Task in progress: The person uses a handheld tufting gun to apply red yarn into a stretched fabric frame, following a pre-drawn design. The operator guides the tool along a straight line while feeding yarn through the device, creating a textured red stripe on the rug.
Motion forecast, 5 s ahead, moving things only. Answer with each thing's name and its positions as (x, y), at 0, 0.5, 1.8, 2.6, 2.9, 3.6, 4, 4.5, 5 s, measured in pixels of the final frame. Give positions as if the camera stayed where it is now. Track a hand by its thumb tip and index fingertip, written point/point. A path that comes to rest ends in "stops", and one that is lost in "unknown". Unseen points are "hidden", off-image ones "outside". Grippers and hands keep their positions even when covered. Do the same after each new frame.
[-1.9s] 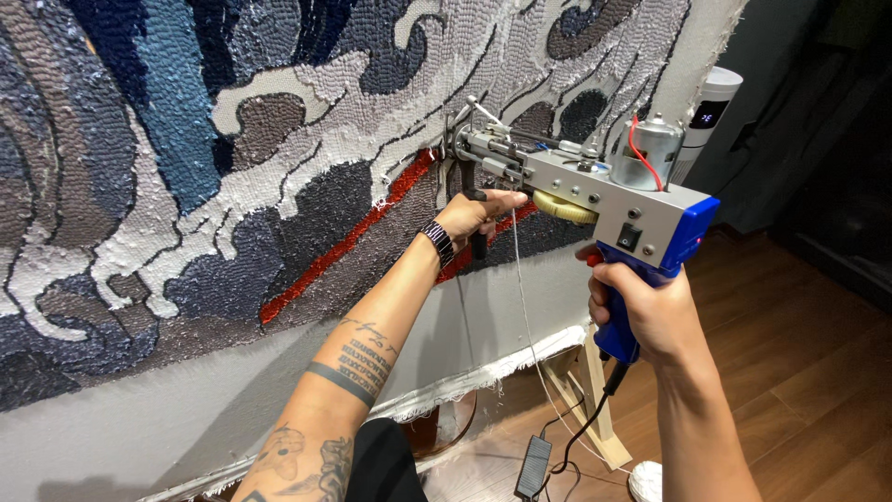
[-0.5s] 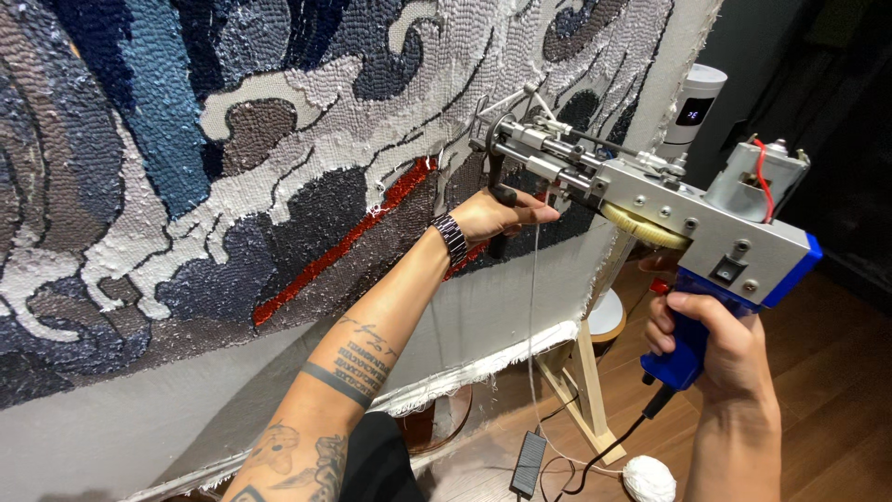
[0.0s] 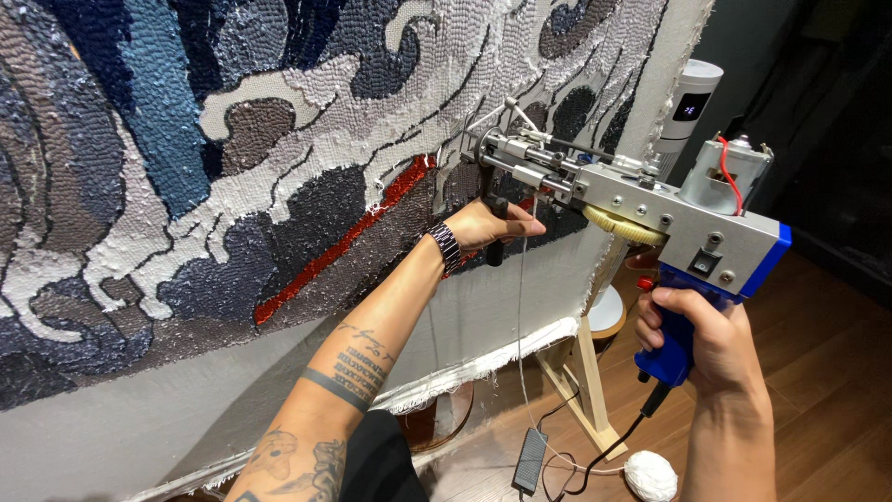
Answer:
blue and silver tufting gun: (666, 220) (649, 209) (617, 201) (683, 231) (672, 230) (650, 215) (623, 213) (611, 211) (623, 206)
left hand: (539, 229)/(539, 229) (539, 233)/(543, 224) (520, 185)/(516, 173) (549, 217)/(554, 218) (547, 230)/(549, 229) (542, 230)/(547, 224) (534, 207)/(532, 201) (525, 200)/(522, 194) (524, 190)/(523, 182)
right hand: (656, 293)/(666, 296) (640, 282)/(655, 278) (594, 267)/(588, 255) (664, 305)/(675, 301) (663, 306)/(664, 298) (639, 291)/(623, 274) (602, 283)/(605, 282) (590, 281)/(583, 272) (597, 272)/(594, 276)

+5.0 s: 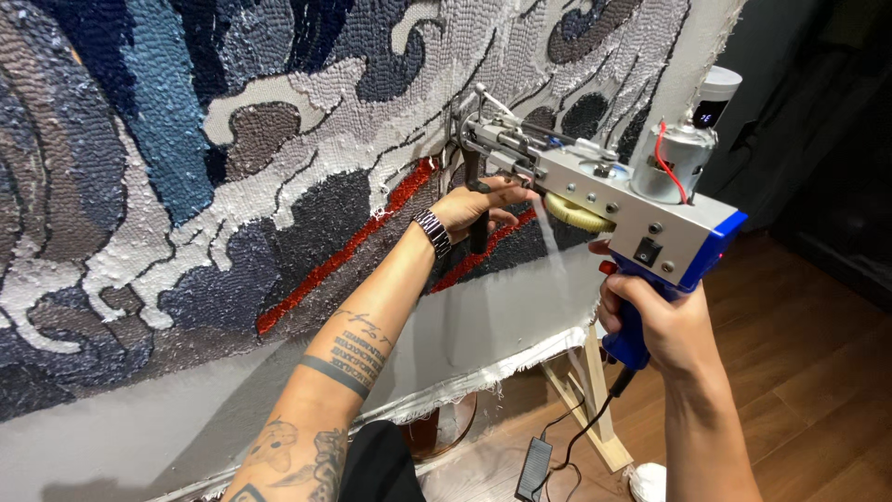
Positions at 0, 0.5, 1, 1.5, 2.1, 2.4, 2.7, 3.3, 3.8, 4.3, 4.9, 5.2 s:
blue and silver tufting gun: (630, 209) (676, 233) (678, 232) (667, 224) (641, 219) (609, 215) (617, 220) (629, 214) (636, 207) (660, 235) (698, 248) (678, 246)
left hand: (528, 194)/(526, 186) (549, 220)/(559, 221) (552, 240)/(557, 237) (549, 238)/(556, 229) (546, 221)/(545, 211) (531, 210)/(525, 204) (531, 211)/(519, 204) (525, 209)/(523, 200) (525, 190)/(527, 178) (541, 214)/(550, 212) (561, 237)/(558, 239) (551, 248)/(557, 241)
right hand: (605, 277)/(603, 281) (662, 306)/(660, 292) (669, 309)/(665, 292) (655, 302)/(632, 279) (625, 291)/(627, 288) (602, 287)/(603, 294) (608, 290)/(611, 300) (615, 288)/(606, 281) (615, 277)/(610, 270) (647, 305)/(646, 310) (680, 323)/(673, 307) (668, 322)/(669, 323)

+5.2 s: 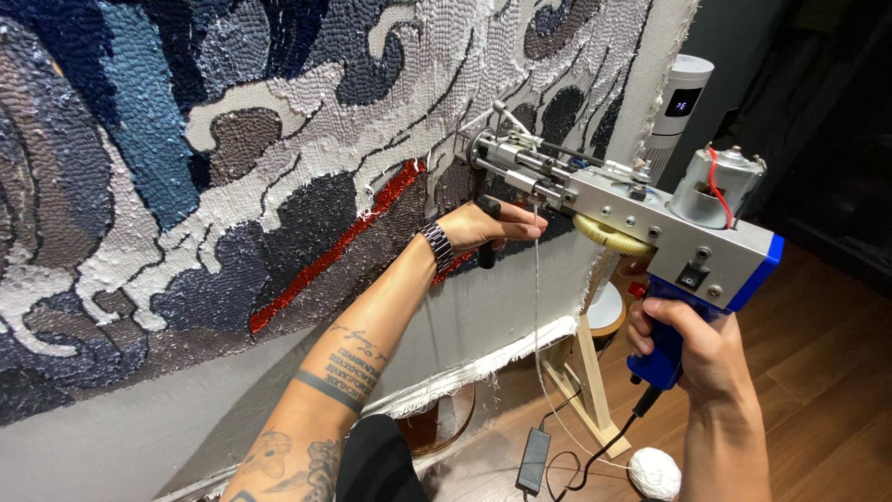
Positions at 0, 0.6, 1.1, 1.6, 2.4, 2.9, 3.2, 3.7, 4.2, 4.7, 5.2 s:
blue and silver tufting gun: (658, 229) (636, 219) (598, 196) (605, 199) (643, 221) (660, 224) (644, 223) (628, 207) (590, 215) (602, 207) (606, 204)
left hand: (537, 235)/(544, 228) (529, 228)/(540, 218) (513, 193)/(514, 189) (517, 187)/(513, 177) (528, 202)/(538, 202) (542, 222)/(549, 221) (538, 227)/(548, 218) (536, 210)/(544, 207) (514, 197)/(510, 191) (515, 191)/(511, 185) (513, 186)/(511, 175)
right hand: (647, 303)/(648, 303) (625, 289)/(611, 264) (583, 266)/(585, 265) (589, 266)/(589, 271) (630, 289)/(627, 288) (649, 300)/(656, 303) (637, 298)/(630, 285) (620, 280)/(603, 260) (598, 286)/(597, 300) (590, 277)/(594, 297) (590, 273)/(595, 299)

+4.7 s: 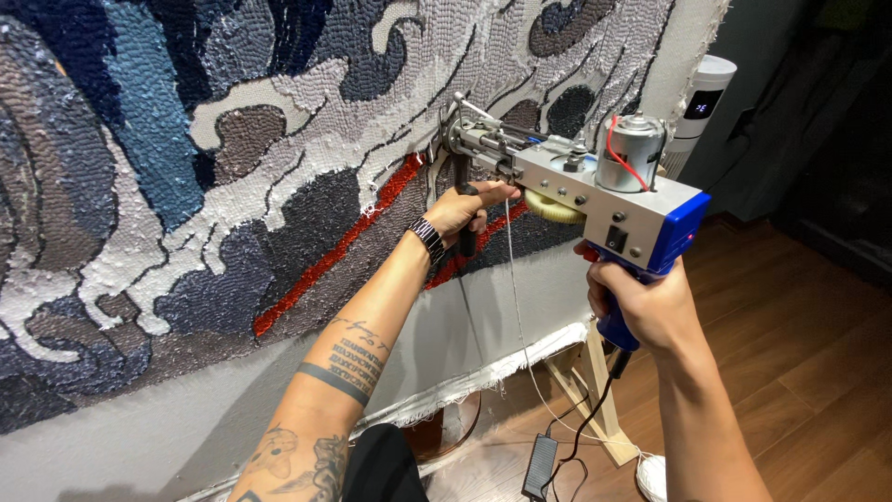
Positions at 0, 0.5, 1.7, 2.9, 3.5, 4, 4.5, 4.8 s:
blue and silver tufting gun: (601, 204) (604, 201) (656, 211) (609, 189) (623, 187) (661, 207) (682, 211) (668, 209)
left hand: (513, 191)/(509, 185) (511, 186)/(509, 175) (537, 216)/(543, 216) (521, 188)/(519, 185) (529, 181)/(524, 171) (542, 203)/(553, 204) (554, 213)/(560, 215) (547, 224)/(553, 221)
right hand: (590, 273)/(594, 292) (590, 269)/(595, 294) (651, 286)/(654, 277) (595, 263)/(595, 260) (607, 257)/(608, 258) (655, 281)/(661, 270) (677, 284)/(665, 261) (663, 282)/(659, 267)

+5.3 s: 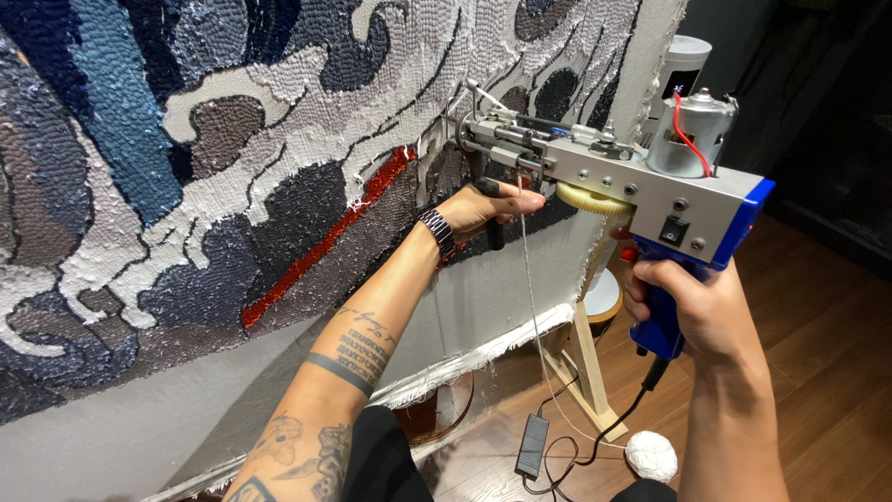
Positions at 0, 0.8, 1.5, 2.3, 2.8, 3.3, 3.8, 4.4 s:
blue and silver tufting gun: (643, 187) (609, 172) (604, 178) (600, 182) (614, 182) (666, 192) (650, 190) (628, 171)
left hand: (534, 206)/(541, 201) (506, 188)/(508, 175) (505, 186)/(503, 173) (499, 182)/(497, 163) (501, 179)/(509, 165) (535, 192)/(543, 190) (534, 206)/(536, 209) (527, 196)/(530, 191)
right hand: (637, 267)/(634, 259) (595, 247)/(581, 228) (576, 245)/(577, 239) (575, 248)/(573, 249) (592, 244)/(583, 234) (650, 264)/(636, 255) (639, 264)/(632, 256) (609, 242)/(598, 233)

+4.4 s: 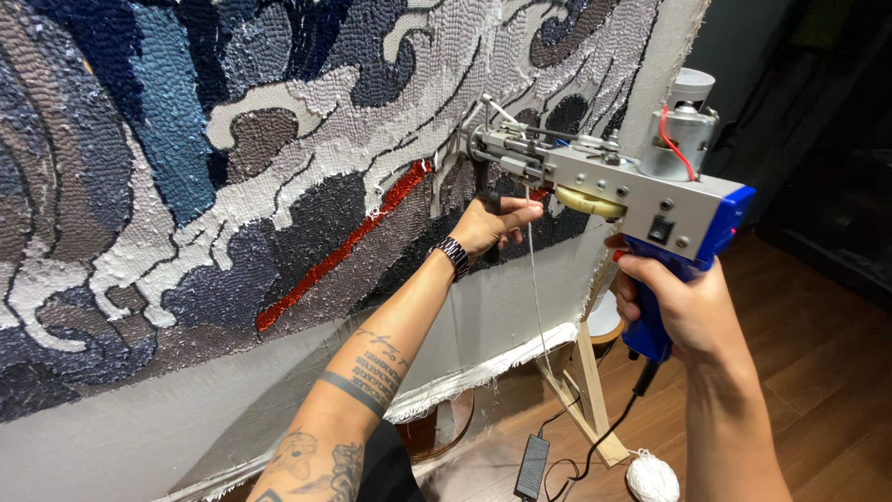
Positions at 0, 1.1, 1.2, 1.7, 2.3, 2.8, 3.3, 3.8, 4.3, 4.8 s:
blue and silver tufting gun: (637, 192) (618, 186) (622, 190) (668, 208) (649, 204) (649, 206) (651, 211) (631, 197) (617, 195) (622, 194)
left hand: (539, 214)/(541, 210) (528, 187)/(517, 175) (529, 188)/(517, 176) (548, 205)/(553, 211) (546, 220)/(549, 215) (547, 214)/(551, 208) (549, 217)/(552, 209) (539, 204)/(542, 198) (537, 191)/(530, 183) (531, 185)/(519, 171)
right hand: (620, 258)/(610, 249) (592, 248)/(593, 255) (595, 247)/(597, 259) (652, 275)/(648, 262) (639, 272)/(626, 258) (636, 270)/(625, 259) (637, 274)/(623, 258) (616, 259)/(603, 245) (597, 251)/(594, 252) (598, 254)/(592, 249)

